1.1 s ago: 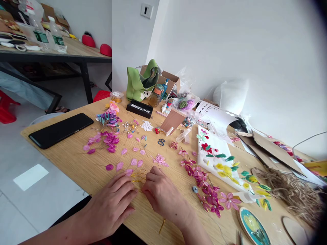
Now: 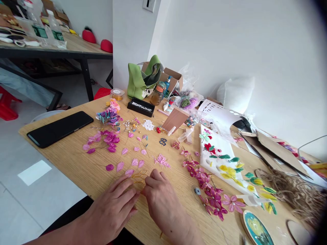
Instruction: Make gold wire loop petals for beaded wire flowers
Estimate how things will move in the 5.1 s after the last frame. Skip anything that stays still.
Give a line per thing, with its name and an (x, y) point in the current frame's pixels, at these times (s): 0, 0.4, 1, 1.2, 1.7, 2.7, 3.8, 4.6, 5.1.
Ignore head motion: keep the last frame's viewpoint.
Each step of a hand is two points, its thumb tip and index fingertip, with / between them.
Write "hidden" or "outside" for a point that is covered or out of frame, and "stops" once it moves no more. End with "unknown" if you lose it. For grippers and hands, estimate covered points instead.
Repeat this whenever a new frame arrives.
gold wire loop petal: (141, 191) (140, 191) (142, 191) (141, 191) (143, 189) (150, 186) (145, 186) (159, 188) (159, 188)
right hand: (143, 194)/(146, 201) (142, 194)/(145, 201) (146, 189)/(149, 201) (146, 191)/(149, 202) (146, 191)/(149, 201) (153, 183)/(152, 191) (146, 187)/(148, 195) (158, 177)/(155, 186) (156, 179)/(153, 187)

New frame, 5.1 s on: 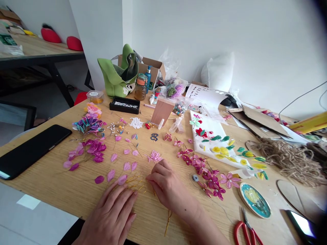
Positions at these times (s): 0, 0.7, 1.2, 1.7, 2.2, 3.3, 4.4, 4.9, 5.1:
left hand: (134, 213)/(139, 197) (137, 212)/(140, 190) (138, 213)/(139, 191) (139, 211)/(139, 190) (138, 212)/(139, 191) (132, 211)/(139, 191) (132, 211)/(139, 191) (129, 213)/(135, 194) (128, 216)/(137, 200)
right hand: (150, 179)/(148, 189) (151, 186)/(149, 195) (143, 183)/(143, 191) (139, 185)/(144, 193) (141, 183)/(142, 193) (148, 186)/(148, 195) (150, 185)/(144, 193) (151, 184)/(140, 191) (160, 172)/(147, 169)

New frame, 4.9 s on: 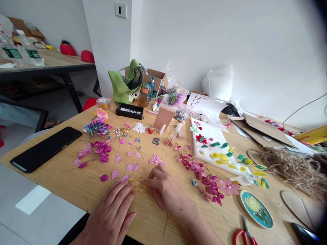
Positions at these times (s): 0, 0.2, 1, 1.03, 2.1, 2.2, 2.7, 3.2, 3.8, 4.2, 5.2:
long-stemmed gold wire loop: (167, 223) (167, 223) (168, 215) (168, 215) hidden hidden hidden hidden hidden hidden hidden
left hand: (131, 211)/(137, 193) (130, 212)/(138, 198) (160, 221)/(164, 231) (159, 220)/(163, 230) (132, 222)/(139, 207) (134, 220)/(140, 206) (134, 218)/(142, 206) (134, 218)/(143, 205) stops
right hand: (152, 184)/(142, 190) (161, 173)/(149, 169) (168, 169)/(157, 165) (168, 169)/(157, 165) (146, 203)/(149, 212) (149, 202)/(151, 212) (145, 201)/(150, 209) (144, 200)/(150, 209) (147, 198)/(152, 208) (145, 200)/(152, 208) (146, 201)/(150, 210)

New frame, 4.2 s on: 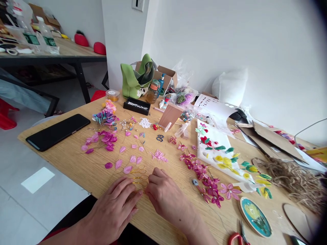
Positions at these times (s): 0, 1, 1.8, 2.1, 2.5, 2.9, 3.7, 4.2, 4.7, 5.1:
gold wire loop petal: (144, 190) (143, 189) (143, 189) (143, 189) (146, 189) (145, 189) (145, 190) (144, 190) (145, 189) (155, 182)
right hand: (145, 190)/(151, 199) (146, 192)/(149, 200) (146, 192)/(150, 201) (145, 192)/(149, 200) (149, 186)/(153, 198) (145, 191)/(153, 201) (146, 190)/(153, 201) (145, 190)/(152, 200) (146, 191)/(153, 202) (153, 177)/(152, 184)

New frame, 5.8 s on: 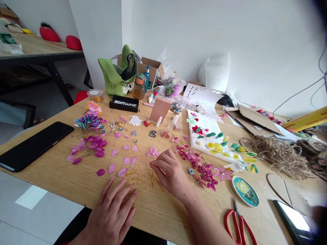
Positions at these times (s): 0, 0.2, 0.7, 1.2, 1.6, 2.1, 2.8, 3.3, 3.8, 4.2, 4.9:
right hand: (153, 165)/(149, 168) (148, 177)/(145, 182) (142, 188)/(150, 198) (141, 189)/(147, 197) (150, 171)/(149, 176) (144, 182)/(140, 155) (142, 187)/(144, 194) (141, 186)/(145, 194) (151, 169)/(148, 173) (145, 186)/(143, 191) (141, 187)/(143, 194)

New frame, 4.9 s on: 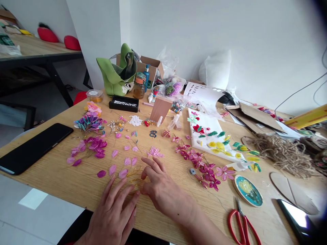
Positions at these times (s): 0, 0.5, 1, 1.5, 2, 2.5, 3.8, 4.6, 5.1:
right hand: (142, 188)/(144, 195) (144, 187)/(145, 195) (146, 181)/(145, 188) (143, 181)/(144, 188) (143, 181)/(144, 190) (148, 174)/(145, 180) (141, 188)/(148, 199) (142, 183)/(141, 187) (141, 182)/(144, 189)

